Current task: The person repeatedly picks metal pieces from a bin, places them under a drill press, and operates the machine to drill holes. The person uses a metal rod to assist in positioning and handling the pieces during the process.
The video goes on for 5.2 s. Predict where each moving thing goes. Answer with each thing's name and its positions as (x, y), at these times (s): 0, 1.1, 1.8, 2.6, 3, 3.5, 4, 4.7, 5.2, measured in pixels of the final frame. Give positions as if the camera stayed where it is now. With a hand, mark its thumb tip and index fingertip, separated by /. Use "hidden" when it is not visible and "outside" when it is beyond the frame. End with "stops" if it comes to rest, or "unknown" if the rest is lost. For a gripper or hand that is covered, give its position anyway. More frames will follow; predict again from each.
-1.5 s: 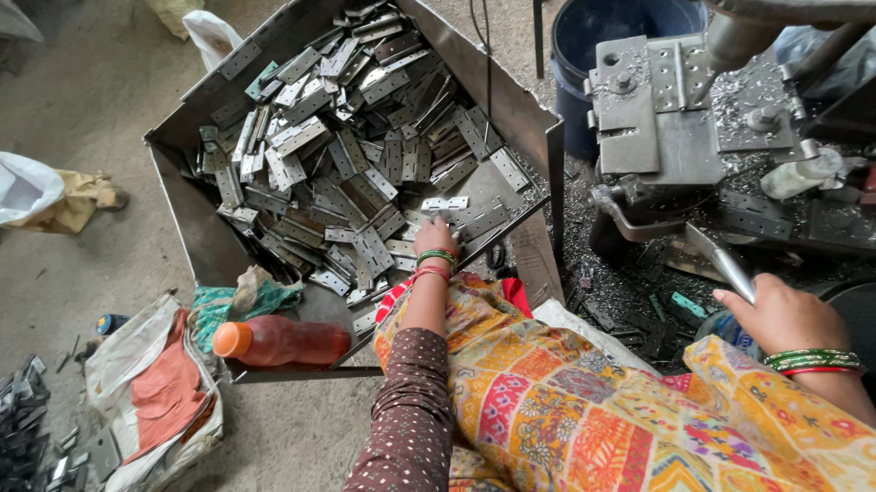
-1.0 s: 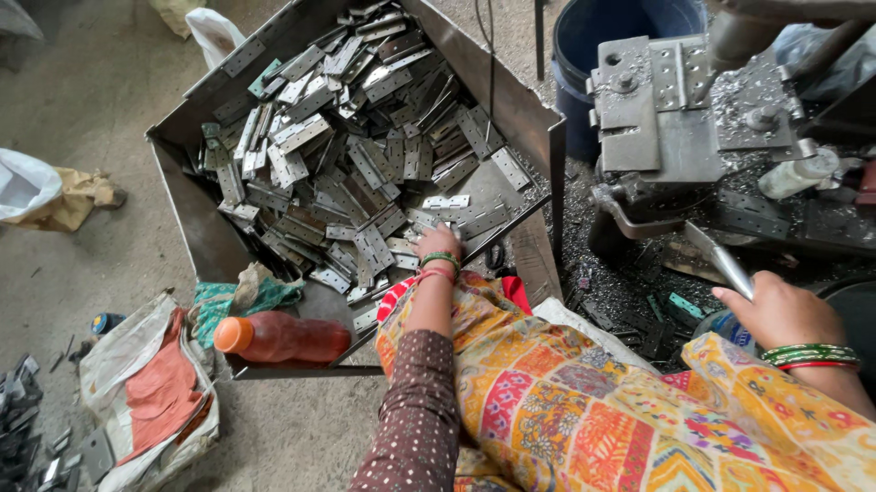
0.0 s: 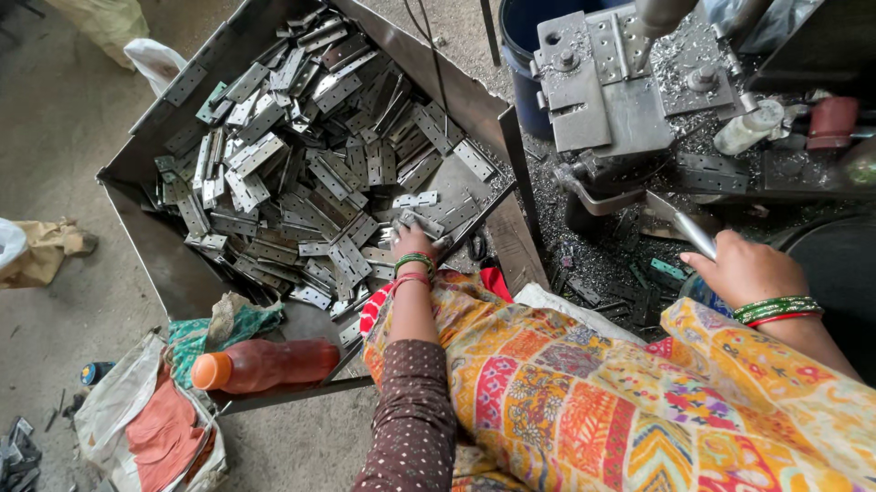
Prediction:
metal lever handle: (665, 210) (657, 218) (661, 219) (659, 228) (662, 232) (658, 224) (658, 219) (689, 215) (682, 214)
steel hinge with holes: (619, 45) (619, 45) (619, 45) (610, 29) hidden hidden hidden hidden hidden
steel hinge with holes: (420, 223) (589, 146) (618, 108) (617, 90) (612, 80) (610, 74) (610, 63) (656, 171) (586, 116)
left hand: (443, 242)/(410, 221) (620, 174)/(620, 162) (644, 146)/(621, 144) (632, 132)/(617, 134) (621, 120)/(614, 121) (624, 133)/(614, 131) (626, 115)/(617, 116) (654, 201)/(656, 179) (635, 155)/(629, 125)
right hand: (688, 258)/(726, 262) (682, 268)/(716, 263) (687, 271)/(712, 266) (682, 280)/(706, 280) (688, 278)/(720, 282) (682, 277)/(708, 280) (686, 270)/(714, 269) (721, 226)/(752, 215) (720, 231)/(756, 220)

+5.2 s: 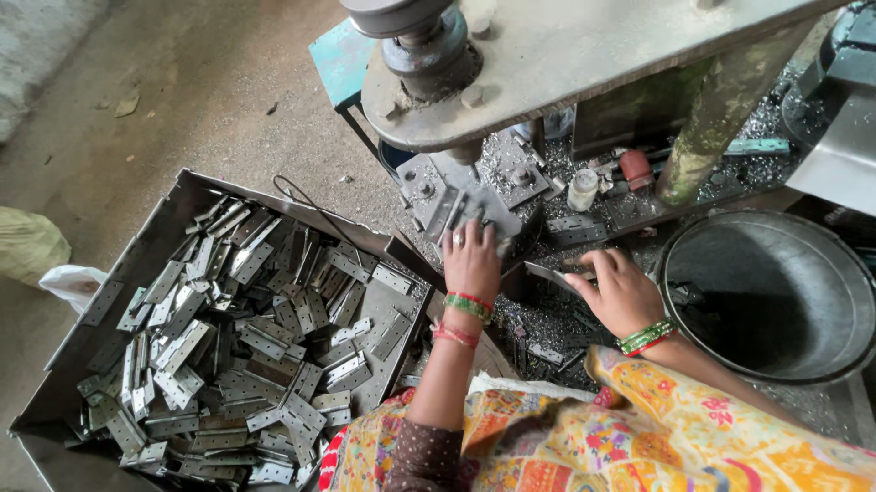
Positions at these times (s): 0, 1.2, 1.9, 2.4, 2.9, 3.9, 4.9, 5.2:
steel hinge with holes: (457, 215) (484, 208) (470, 188) (466, 178) (459, 169) stops
steel hinge with holes: hidden hidden hidden hidden hidden hidden (390, 271) (484, 220)
left hand: (492, 238)/(480, 218) (500, 231)/(486, 233) (491, 217)/(485, 216) (478, 212)/(476, 211) (479, 218)/(478, 218) (306, 382)/(282, 403) (372, 280)/(354, 258) (483, 258)/(457, 229)
right hand: (571, 277)/(592, 260) (579, 308)/(598, 296) (578, 309)/(601, 300) (577, 307)/(600, 298) (579, 311)/(602, 299) (581, 304)/(613, 297) (575, 312)/(597, 300) (579, 317)/(601, 305)

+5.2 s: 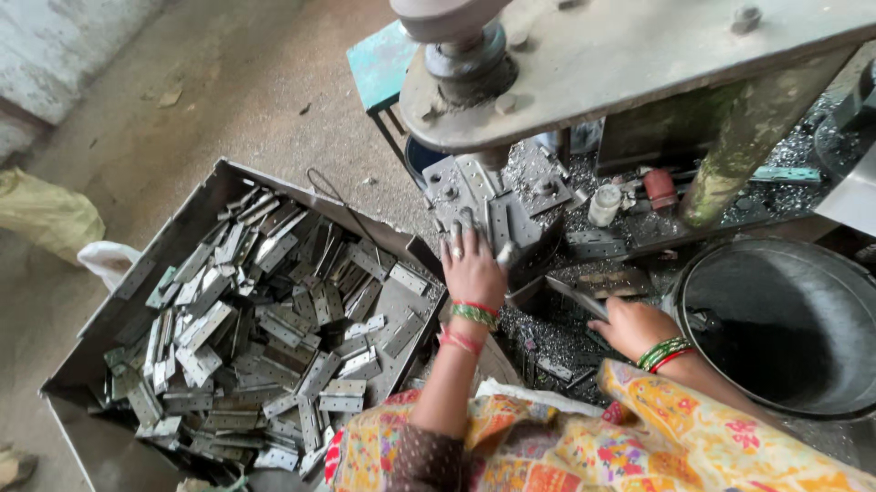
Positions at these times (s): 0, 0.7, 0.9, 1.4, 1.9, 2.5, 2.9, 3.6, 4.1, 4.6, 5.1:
steel hinge with holes: (485, 174) (477, 176) (477, 174) (469, 162) hidden hidden hidden hidden hidden hidden hidden
steel hinge with holes: (504, 223) (501, 213) (502, 211) (493, 194) (487, 178) (483, 178) (520, 238) (488, 221) (493, 233) (503, 209) (503, 209)
left hand: (500, 259)/(477, 230) (519, 230)/(496, 220) (521, 227)/(500, 218) (507, 224)/(500, 223) (498, 219)/(491, 217) (496, 207)/(491, 198) (531, 275)/(526, 267) (501, 226)/(490, 224) (506, 263)/(480, 234) (522, 227)/(501, 221) (523, 236)/(505, 233)
right hand: (591, 324)/(615, 314) (597, 328)/(618, 322) (596, 330)/(618, 327) (594, 334)/(619, 330) (593, 333)/(614, 327) (593, 327)/(616, 324) (588, 289)/(609, 276) (590, 295)/(603, 281) (585, 301)/(605, 288) (595, 323)/(618, 320) (593, 318)/(612, 305)

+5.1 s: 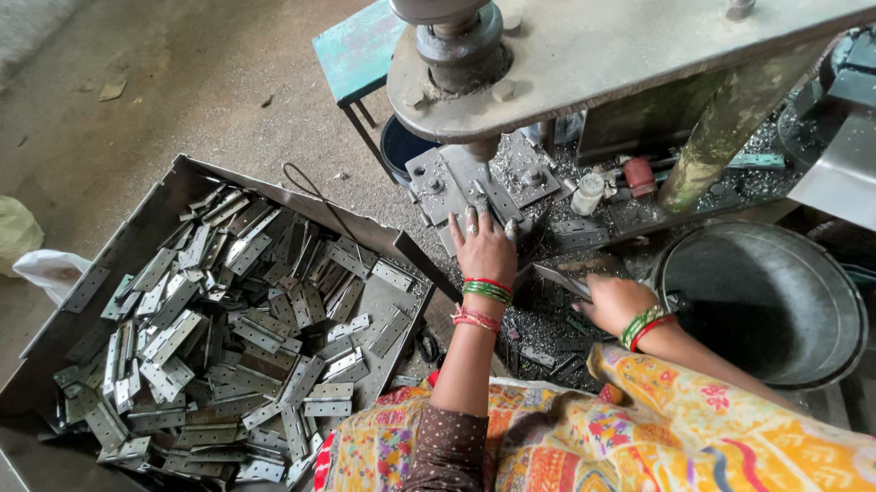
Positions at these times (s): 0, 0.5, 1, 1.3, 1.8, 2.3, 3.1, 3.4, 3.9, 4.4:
metal lever handle: (549, 275) (545, 272) (548, 271) (556, 281) (558, 291) (559, 277) (551, 267) (548, 276) (543, 283) (551, 288)
steel hinge with holes: (490, 201) (484, 189) (477, 174) (474, 171) (467, 172) stops
steel hinge with holes: hidden hidden hidden hidden hidden hidden (298, 333) (336, 305) (492, 222) (490, 205)
left hand: (514, 228)/(495, 226) (502, 222)/(493, 222) (493, 217)/(491, 220) (494, 213)/(488, 214) (491, 211)/(489, 211) (325, 325)/(296, 319) (287, 342)/(281, 327) (321, 324)/(311, 304) (512, 254)/(510, 240) (496, 239)/(488, 233)
right hand: (580, 308)/(597, 295) (579, 310)/(601, 298) (580, 308)/(603, 299) (583, 318)/(601, 314) (587, 321)/(605, 315) (590, 309)/(616, 302) (587, 297)/(610, 288) (582, 305)/(601, 298) (579, 312)/(596, 301) (583, 324)/(602, 314)

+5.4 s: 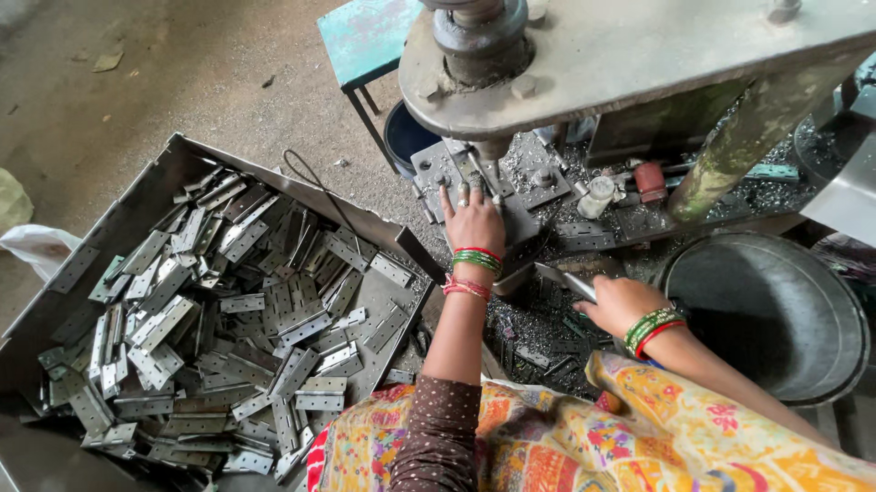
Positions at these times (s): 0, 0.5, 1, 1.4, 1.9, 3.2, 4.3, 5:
metal lever handle: (550, 273) (549, 269) (552, 275) (552, 272) (554, 274) (554, 285) (560, 278) (573, 271)
steel hinge with holes: (478, 168) (476, 160) (477, 162) (534, 236) (483, 208) (490, 186) (463, 161) (476, 165)
left hand: (491, 208)/(487, 206) (488, 201)/(486, 201) (494, 204)/(490, 204) (525, 259)/(523, 244) (486, 228)/(470, 204) (501, 222)/(494, 214) (496, 220)/(491, 211) (301, 318)/(301, 301)
right hand: (583, 312)/(607, 305) (586, 312)/(606, 303) (581, 310)/(605, 299) (581, 287)/(600, 268) (579, 291)/(599, 274) (583, 332)/(601, 324) (594, 323)/(613, 318) (609, 310)/(635, 302)

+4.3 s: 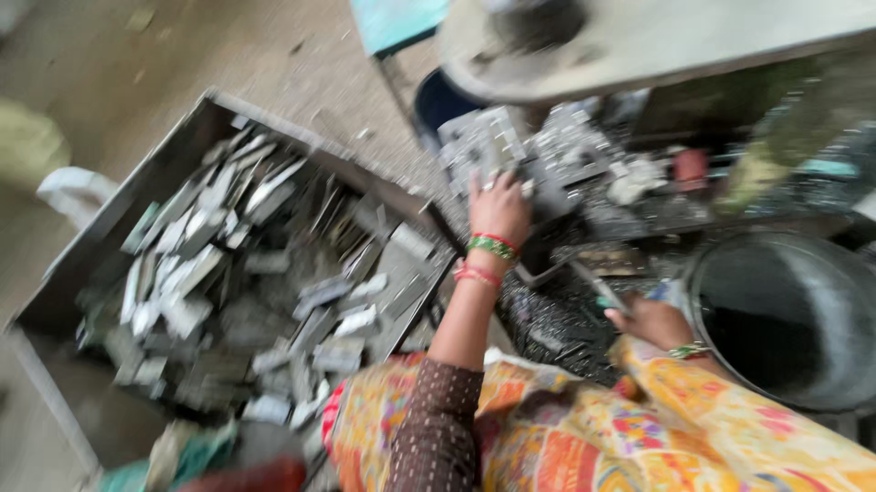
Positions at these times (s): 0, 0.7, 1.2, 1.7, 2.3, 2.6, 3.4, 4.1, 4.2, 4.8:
steel hinge with holes: hidden hidden (322, 294) (521, 206) (535, 185) (536, 188) (528, 172) (517, 158) (520, 163) (520, 145)
left hand: (527, 206)/(522, 196) (322, 288)/(323, 271) (330, 303)/(326, 286) (524, 246)/(500, 221) (553, 216)/(529, 203) (557, 211)/(531, 201) (543, 205)/(531, 203) (532, 206)/(525, 201) (534, 199)/(526, 198) (532, 194)/(529, 190)
right hand: (613, 320)/(633, 317) (631, 309)/(659, 303) (616, 309)/(640, 307) (607, 318)/(628, 308) (611, 317)/(634, 315) (610, 317)/(631, 309) (611, 314)/(635, 308) (610, 331)/(631, 328) (609, 321)/(633, 318) (605, 309)/(633, 307)

